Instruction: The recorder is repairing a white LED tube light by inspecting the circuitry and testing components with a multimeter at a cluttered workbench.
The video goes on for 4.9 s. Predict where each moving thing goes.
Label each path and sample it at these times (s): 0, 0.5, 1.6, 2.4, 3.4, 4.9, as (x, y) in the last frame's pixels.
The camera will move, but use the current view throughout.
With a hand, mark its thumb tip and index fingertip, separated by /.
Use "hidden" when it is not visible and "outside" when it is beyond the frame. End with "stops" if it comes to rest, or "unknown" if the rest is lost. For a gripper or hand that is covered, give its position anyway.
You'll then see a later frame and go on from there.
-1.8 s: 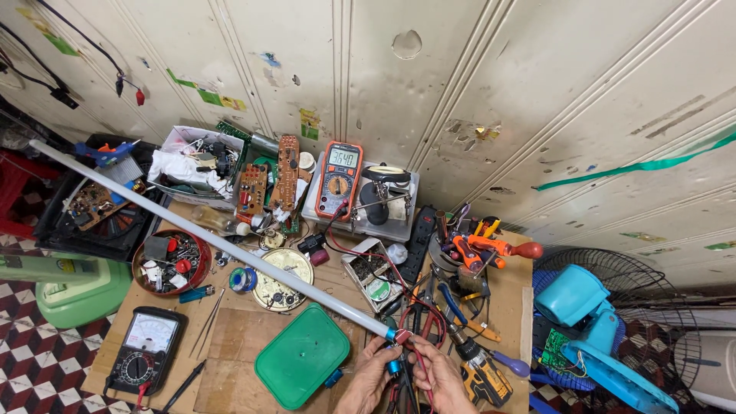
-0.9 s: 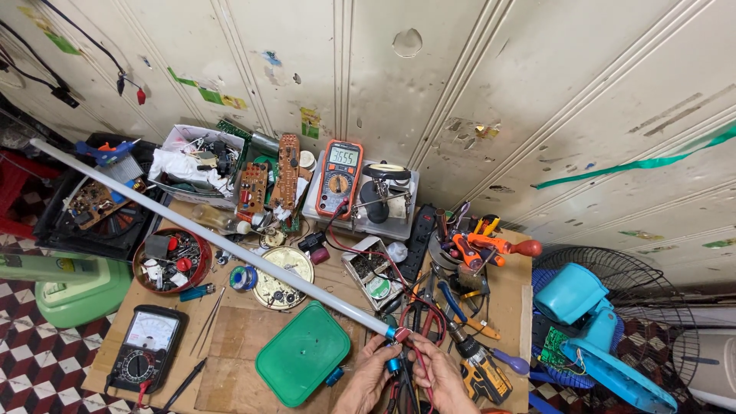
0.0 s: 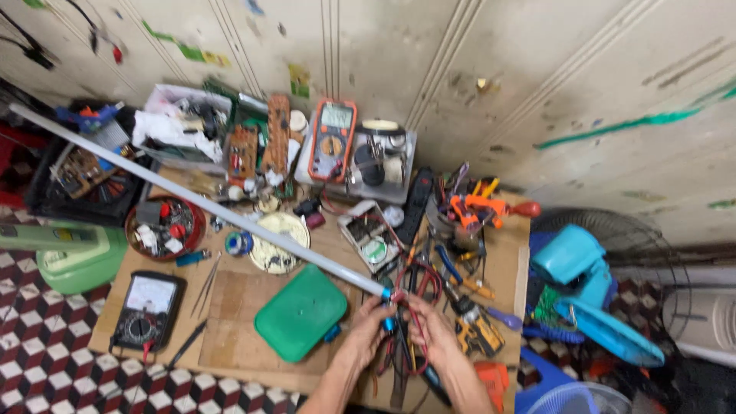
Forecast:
white LED tube light: (201, 202) (220, 215) stops
shiny blue tube end cap: (389, 325) (392, 321) (390, 323) (391, 320) (401, 314) (398, 313)
red multimeter probe: (415, 321) (415, 323) hidden (456, 304) stops
left hand: (393, 309)/(394, 295) (394, 303)/(395, 292) (393, 305)/(389, 290) (377, 283)/(389, 291) (378, 282)/(387, 288) (377, 282)/(384, 284)
right hand: (415, 306)/(405, 297) (399, 331)/(398, 318) (401, 290)/(399, 291) (404, 291)/(402, 285) (404, 289)/(401, 278) (399, 292)/(398, 275)

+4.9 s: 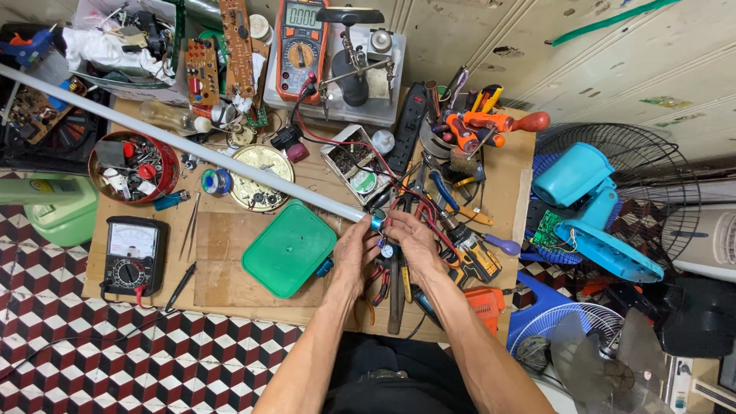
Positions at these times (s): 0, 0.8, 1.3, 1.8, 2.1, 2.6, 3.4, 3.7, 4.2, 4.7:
right hand: (388, 230)/(388, 212) (394, 229)/(391, 219) (397, 229)/(397, 214) (399, 226)/(402, 215) (401, 224)/(404, 216) (400, 222)/(398, 216) (403, 221)/(403, 216) (402, 224)/(403, 223) (396, 228)/(396, 225) (394, 228)/(394, 224)

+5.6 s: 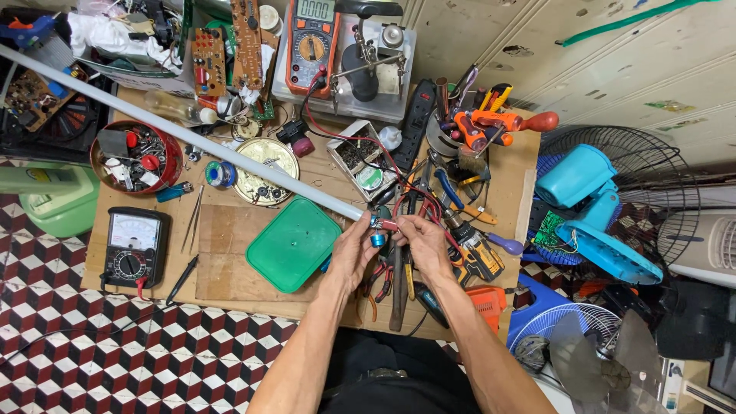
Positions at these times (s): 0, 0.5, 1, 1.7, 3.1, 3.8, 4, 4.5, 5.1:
right hand: (400, 221)/(394, 219) (391, 226)/(387, 223) (394, 225)/(390, 222) (409, 224)/(403, 222) (393, 219)/(393, 201) (400, 215)/(401, 201) (400, 214)/(404, 196) (400, 216)/(402, 204) (404, 221)/(405, 213)

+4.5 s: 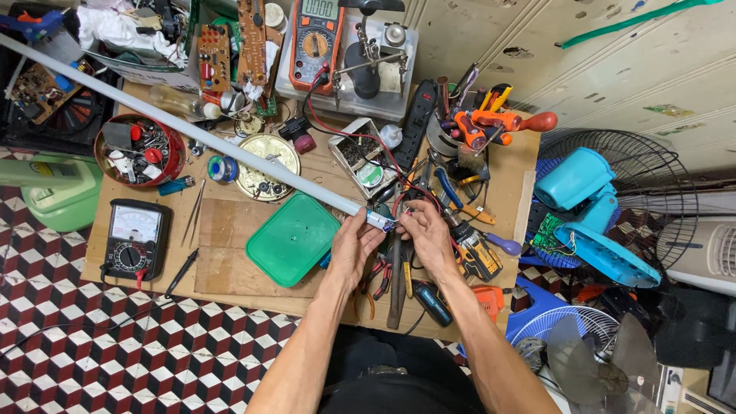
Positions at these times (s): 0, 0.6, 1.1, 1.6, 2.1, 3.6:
right hand: (402, 216)/(405, 204) (406, 221)/(408, 214) (406, 214)/(407, 211) (402, 222)/(398, 223) (386, 230)/(384, 221) (376, 217)/(375, 212)

